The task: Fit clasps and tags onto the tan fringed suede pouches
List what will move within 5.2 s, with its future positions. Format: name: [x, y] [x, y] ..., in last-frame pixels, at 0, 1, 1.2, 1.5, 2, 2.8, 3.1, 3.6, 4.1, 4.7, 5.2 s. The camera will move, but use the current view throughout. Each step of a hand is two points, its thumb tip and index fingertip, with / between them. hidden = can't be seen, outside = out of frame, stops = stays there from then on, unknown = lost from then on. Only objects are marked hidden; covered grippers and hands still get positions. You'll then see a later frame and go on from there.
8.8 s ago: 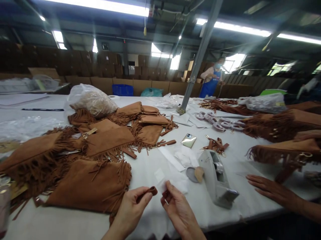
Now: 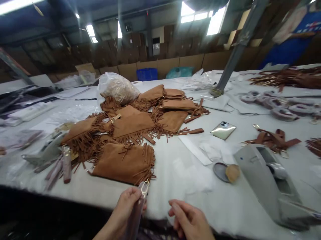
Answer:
tan suede strap with gold clasp: [137, 211] [128, 212] [130, 213] [128, 212] [131, 210] [128, 207] [129, 206] [129, 212] [129, 214] [122, 222] [124, 218]
clear plastic sleeve: [135, 217] [126, 218] [127, 219] [124, 219] [127, 217] [126, 210] [127, 210] [127, 215] [125, 220] [119, 229] [120, 226]
left hand: [145, 188]/[142, 194] [134, 205]/[135, 210] [134, 208]/[134, 213] [133, 194]/[136, 201] [135, 206]/[134, 207] [135, 199]/[132, 203] [132, 199]/[132, 204] [134, 211]/[130, 212] [133, 201]/[132, 210] [131, 199]/[129, 210] [132, 198]/[134, 210]
right hand: [172, 203]/[167, 212] [135, 196]/[139, 198] [139, 190]/[148, 187] [138, 189]/[144, 186] [139, 193]/[142, 190] [138, 191]/[141, 198] [137, 192]/[141, 195] [153, 182]/[157, 180] [140, 194]/[139, 197] [143, 194]/[146, 209] [132, 195]/[136, 208]

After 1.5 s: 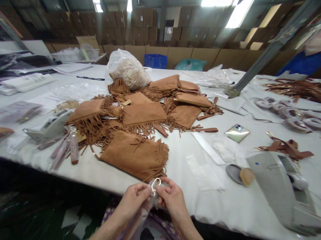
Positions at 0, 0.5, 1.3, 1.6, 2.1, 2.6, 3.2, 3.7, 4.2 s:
tan suede strap with gold clasp: [146, 203] [148, 202] [146, 198] [148, 199] [146, 203] [147, 206] [140, 213] [142, 209] [144, 201]
clear plastic sleeve: [142, 210] [145, 208] [144, 202] [146, 202] [144, 206] [144, 212] [137, 219] [138, 216] [142, 201]
left hand: [153, 188]/[153, 193] [153, 199]/[150, 199] [154, 192]/[148, 194] [153, 193]/[148, 195] [152, 204]/[145, 203] [153, 194]/[149, 201] [148, 192]/[145, 201] [150, 190]/[149, 201] [151, 193]/[151, 196]
right hand: [156, 183]/[159, 179] [158, 186]/[157, 183] [157, 185]/[159, 191] [158, 186]/[158, 188] [172, 177]/[173, 175] [158, 188]/[155, 189] [160, 187]/[161, 202] [151, 188]/[153, 200] [149, 191]/[152, 200]

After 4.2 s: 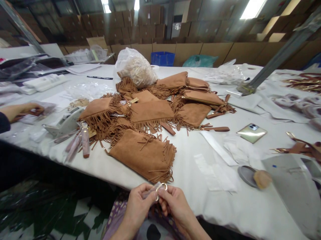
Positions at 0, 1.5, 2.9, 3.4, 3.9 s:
tan suede strap with gold clasp: [152, 197] [157, 199] hidden hidden [164, 197]
clear plastic sleeve: [149, 197] [155, 202] hidden hidden [162, 200]
left hand: [159, 189]/[159, 193] [162, 192]/[160, 202] unknown
right hand: [157, 187]/[159, 197] [167, 180]/[164, 194] outside outside outside

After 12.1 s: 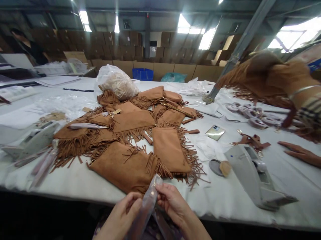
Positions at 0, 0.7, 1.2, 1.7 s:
tan suede strap with gold clasp: [146, 207] [146, 201] [151, 189] [154, 179]
clear plastic sleeve: [145, 209] [144, 206] [150, 191] [154, 179]
left hand: [145, 200]/[147, 203] [153, 181]/[153, 191] [141, 166]/[140, 170] [156, 167]/[154, 174]

